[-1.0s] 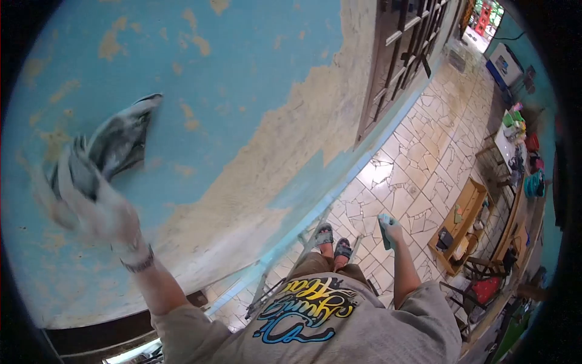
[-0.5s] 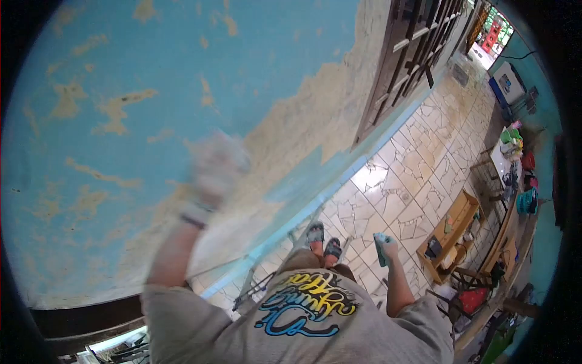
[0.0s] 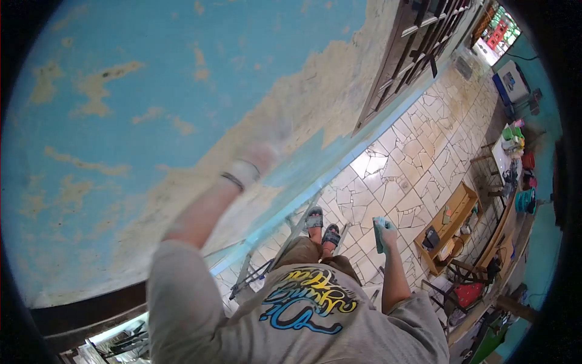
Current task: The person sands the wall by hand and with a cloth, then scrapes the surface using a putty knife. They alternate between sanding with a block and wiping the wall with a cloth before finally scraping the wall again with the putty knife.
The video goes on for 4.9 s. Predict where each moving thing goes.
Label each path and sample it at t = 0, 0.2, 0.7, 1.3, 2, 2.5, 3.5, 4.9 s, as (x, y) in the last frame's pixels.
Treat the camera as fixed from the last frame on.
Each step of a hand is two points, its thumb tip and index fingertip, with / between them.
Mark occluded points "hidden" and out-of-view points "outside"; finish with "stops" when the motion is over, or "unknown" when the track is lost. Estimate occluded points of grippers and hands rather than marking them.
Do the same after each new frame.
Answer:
dusty grey cloth: (270, 130) (271, 196) (301, 161) (351, 205) (312, 205) (350, 178) (309, 187) (303, 192)
light blue sanding block: (378, 235) (379, 230) hidden hidden (314, 171) hidden hidden (286, 174)
left hand: (257, 152)/(257, 144) (268, 194)/(268, 191) (297, 174)/(298, 168) (369, 252)/(371, 253) (316, 177)/(309, 182) (306, 179)/(307, 171) (309, 195)/(309, 186) (291, 187)/(299, 181)
right hand: (377, 221)/(379, 224) (376, 212)/(378, 216) (284, 187)/(281, 167) (318, 171)/(320, 169) (324, 160)/(315, 163) (342, 185)/(345, 177) (314, 186)/(314, 178) (314, 191)/(323, 171)

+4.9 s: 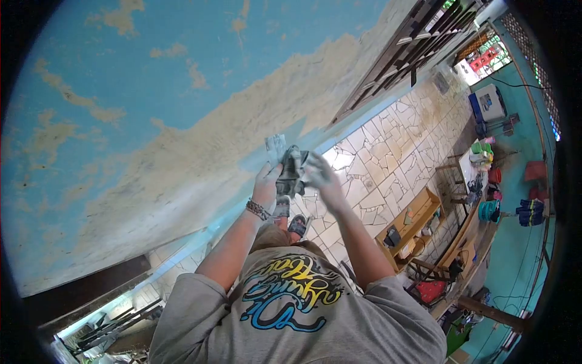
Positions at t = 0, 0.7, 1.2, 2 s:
dusty grey cloth: (292, 171) (306, 184) (328, 70) (216, 53)
light blue sanding block: (276, 152) (288, 171) (167, 245) (166, 292)
left hand: (280, 165)/(288, 160) (291, 175)/(292, 173) (170, 254)/(173, 259) (173, 298)/(178, 295)
right hand: (305, 171)/(312, 153) (311, 178)/(316, 165) (331, 91)/(333, 75) (170, 40)/(167, 14)

